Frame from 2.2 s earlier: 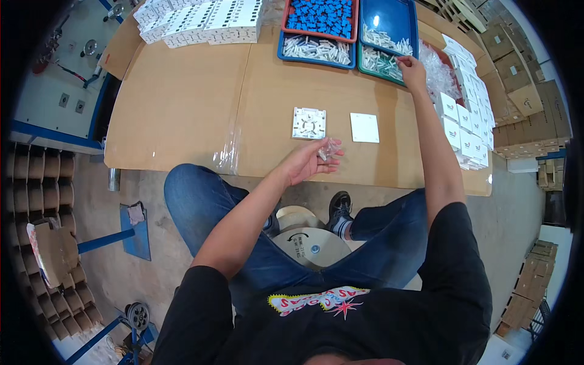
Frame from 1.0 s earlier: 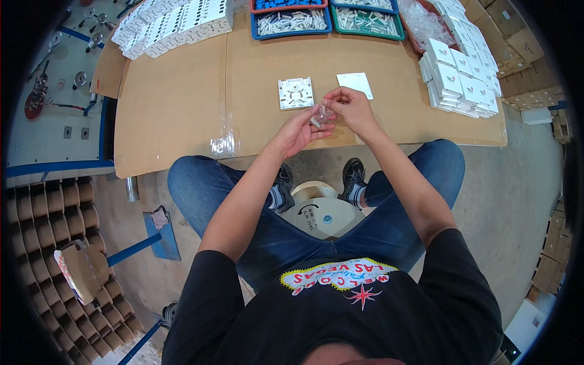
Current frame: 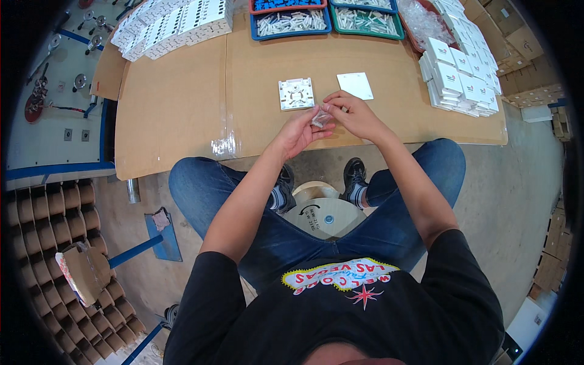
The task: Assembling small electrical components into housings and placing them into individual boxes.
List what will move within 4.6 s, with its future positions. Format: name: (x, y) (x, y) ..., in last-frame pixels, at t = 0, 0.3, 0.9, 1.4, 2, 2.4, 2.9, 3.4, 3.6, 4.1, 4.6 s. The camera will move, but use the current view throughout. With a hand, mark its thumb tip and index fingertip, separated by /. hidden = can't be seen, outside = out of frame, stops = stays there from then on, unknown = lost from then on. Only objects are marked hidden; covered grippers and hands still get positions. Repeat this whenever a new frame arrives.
right hand: (327, 108)/(326, 107) (331, 112)/(325, 111) (328, 113)/(326, 111) (331, 112)/(328, 104) (333, 109)/(334, 105) (329, 115)/(328, 113) (341, 81)/(339, 82) (327, 20)/(321, 17) (328, 22)/(325, 19) (323, 23)/(321, 21) (315, 26)/(317, 23)

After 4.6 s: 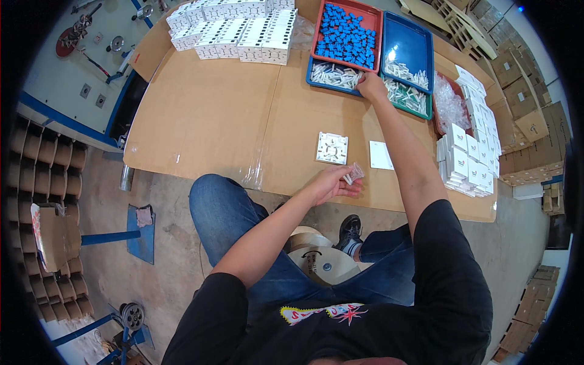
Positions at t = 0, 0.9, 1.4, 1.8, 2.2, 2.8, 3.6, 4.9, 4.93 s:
thin translucent sleeve: (359, 82) (377, 167) (359, 170) hidden hidden hidden hidden hidden hidden
left hand: (350, 166)/(359, 175) (347, 163)/(355, 168) (346, 165)/(353, 170) (348, 165)/(354, 169) (350, 164)/(353, 165) stops
right hand: (358, 86)/(360, 83) (384, 170)/(382, 163) (362, 175)/(364, 169) (358, 176)/(359, 172) (365, 174)/(364, 172) (365, 169)/(362, 168) (364, 167)/(362, 168) (370, 168)/(369, 158) (370, 168)/(369, 158)

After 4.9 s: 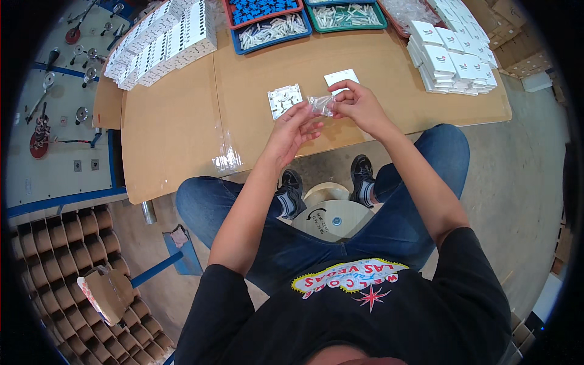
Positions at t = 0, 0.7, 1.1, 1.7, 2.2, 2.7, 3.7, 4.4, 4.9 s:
small clear plastic parts bag: (320, 106) (325, 105) (325, 108) (321, 108) (318, 112) (307, 111) (291, 107) (292, 110) (296, 108)
left hand: (306, 108)/(313, 106) (311, 110)/(316, 106) (314, 113)/(316, 107) (315, 118)/(311, 103) (316, 117)/(314, 107) (306, 115)/(305, 107) (288, 109)/(284, 105) (290, 114)/(286, 106) (300, 121)/(288, 100)
right hand: (331, 104)/(328, 94) (332, 101)/(324, 92) (332, 103)/(325, 94) (330, 115)/(324, 99) (330, 116)/(323, 102) (320, 108)/(317, 104) (302, 105)/(303, 102) (306, 116)/(306, 111) (313, 107)/(309, 103)

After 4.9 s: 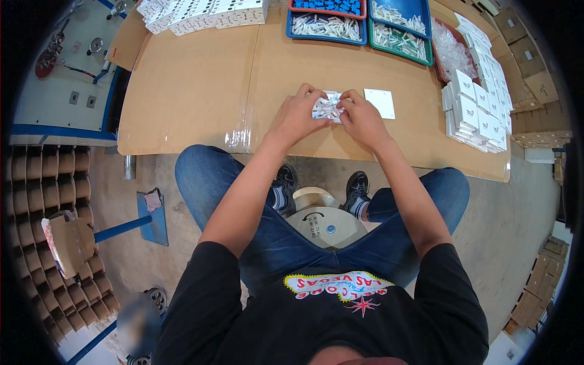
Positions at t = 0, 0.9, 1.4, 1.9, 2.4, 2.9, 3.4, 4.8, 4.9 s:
white square housing base: (328, 107) (328, 104) (328, 103) (328, 102) (330, 108) (336, 115) (329, 119) (330, 113) (325, 115)
small blue connector: hidden hidden hidden outside (386, 45) (346, 97) (327, 105) stops
right hand: (344, 114)/(341, 109) outside outside outside (395, 46)/(389, 39) (351, 100)/(345, 92) (329, 110)/(327, 98) (329, 115)/(328, 100) (326, 114)/(326, 99)

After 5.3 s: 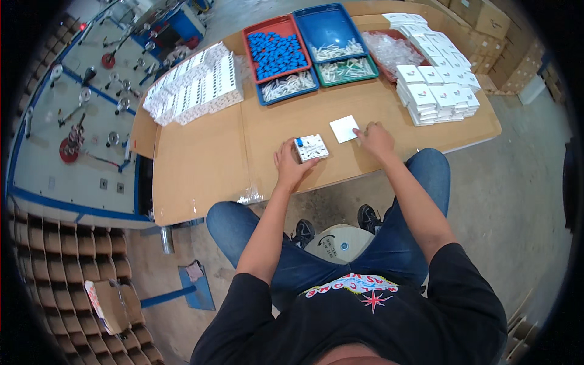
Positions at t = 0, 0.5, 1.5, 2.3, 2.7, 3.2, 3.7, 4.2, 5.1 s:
white square housing base: (311, 148) (300, 156) (306, 157) (315, 158) (315, 158) (317, 157) (318, 154) (315, 158) (313, 161)
white square housing lid: (345, 129) (339, 124) (344, 131) (331, 143) (331, 143) (334, 141) (340, 133) (345, 127) (317, 156)
small clear plastic parts bag: (312, 149) (299, 156) (305, 158) (314, 159) (314, 159) (316, 157) (317, 155) (314, 158) hidden
small blue connector: (299, 142) (298, 141) (308, 140) (323, 144) (323, 144) (325, 142) (324, 138) (324, 144) hidden
left hand: (316, 161)/(295, 141) (294, 155)/(298, 137) (308, 166)/(307, 142) (315, 170)/(311, 141) (316, 171)/(311, 139) (305, 153)/(310, 136) (295, 145)/(310, 134) (294, 145)/(318, 139) (295, 148)/(320, 146)
right hand: (355, 132)/(369, 130) (343, 124)/(346, 119) (341, 128)/(333, 119) (323, 163)/(322, 144) (323, 165)/(320, 143) (325, 167)/(321, 142) (329, 146)/(325, 128) (352, 106)/(331, 114) (316, 176)/(306, 144)

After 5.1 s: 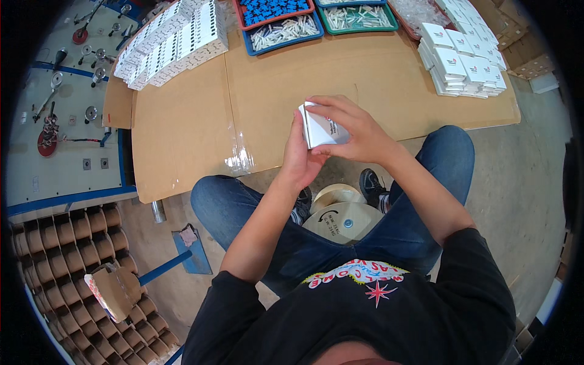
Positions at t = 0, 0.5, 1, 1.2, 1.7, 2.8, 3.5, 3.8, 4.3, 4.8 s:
white square housing base: (318, 129) (317, 130) (322, 117) (316, 105) (319, 118) (348, 91) outside outside outside hidden
white square housing lid: (325, 126) (322, 127) (323, 113) (316, 103) (319, 107) (348, 88) outside outside hidden hidden
left hand: (294, 111)/(326, 109) (295, 112)/(325, 109) (300, 108)/(320, 101) (290, 109)/(301, 97) (316, 121)/(313, 101) (289, 103)/(281, 88) (275, 95)/(251, 81) (275, 96)/(252, 81) stops
right hand: (321, 150)/(311, 108) (321, 153)/(306, 114) (320, 126)/(327, 83) (330, 102)/(327, 94) (325, 124)/(319, 106) (348, 87)/(347, 83) outside outside outside (242, 42)/(244, 43)

